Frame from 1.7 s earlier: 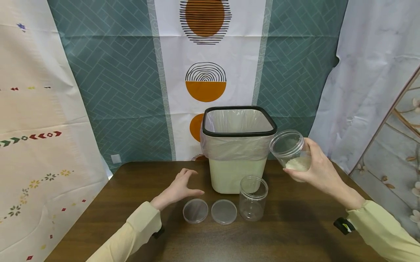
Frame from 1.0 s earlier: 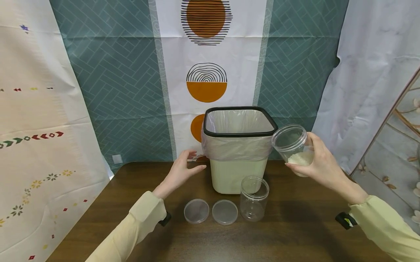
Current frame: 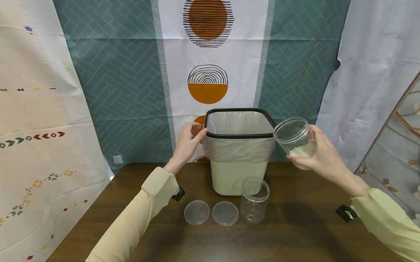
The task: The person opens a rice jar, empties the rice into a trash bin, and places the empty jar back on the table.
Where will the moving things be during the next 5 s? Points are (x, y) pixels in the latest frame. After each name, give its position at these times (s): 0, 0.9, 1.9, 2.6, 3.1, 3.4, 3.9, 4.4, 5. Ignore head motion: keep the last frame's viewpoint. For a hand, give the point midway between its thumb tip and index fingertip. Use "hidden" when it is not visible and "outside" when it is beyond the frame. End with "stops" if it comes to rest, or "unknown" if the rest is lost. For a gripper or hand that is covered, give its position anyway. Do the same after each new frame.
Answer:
clear plastic rice jar: (297, 141) (296, 133) (291, 116) (273, 105) (268, 107) (266, 108) (261, 112) (260, 115) (259, 116)
left hand: (201, 127) (208, 120) unknown
right hand: (297, 143) (296, 135) (291, 117) (273, 107) (268, 106) (264, 108) (260, 110) (260, 109) (257, 110)

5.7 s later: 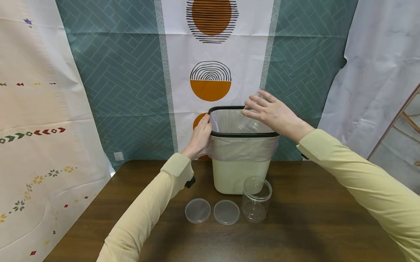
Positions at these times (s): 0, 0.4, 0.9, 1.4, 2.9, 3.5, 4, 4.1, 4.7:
clear plastic rice jar: (260, 114) (258, 111) (262, 109) (261, 112) (261, 98) (272, 99) (281, 103) (283, 105) (299, 112)
right hand: (253, 112) (253, 109) (254, 113) (255, 108) (262, 99) (271, 98) (280, 100) (282, 102) (297, 109)

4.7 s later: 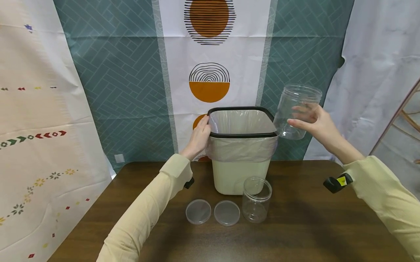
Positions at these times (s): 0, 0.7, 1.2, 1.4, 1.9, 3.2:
clear plastic rice jar: (297, 111) (309, 128) (303, 148) (299, 159) (291, 176) (289, 197)
right hand: (295, 109) (307, 129) (301, 149) (298, 160) (290, 179) (288, 199)

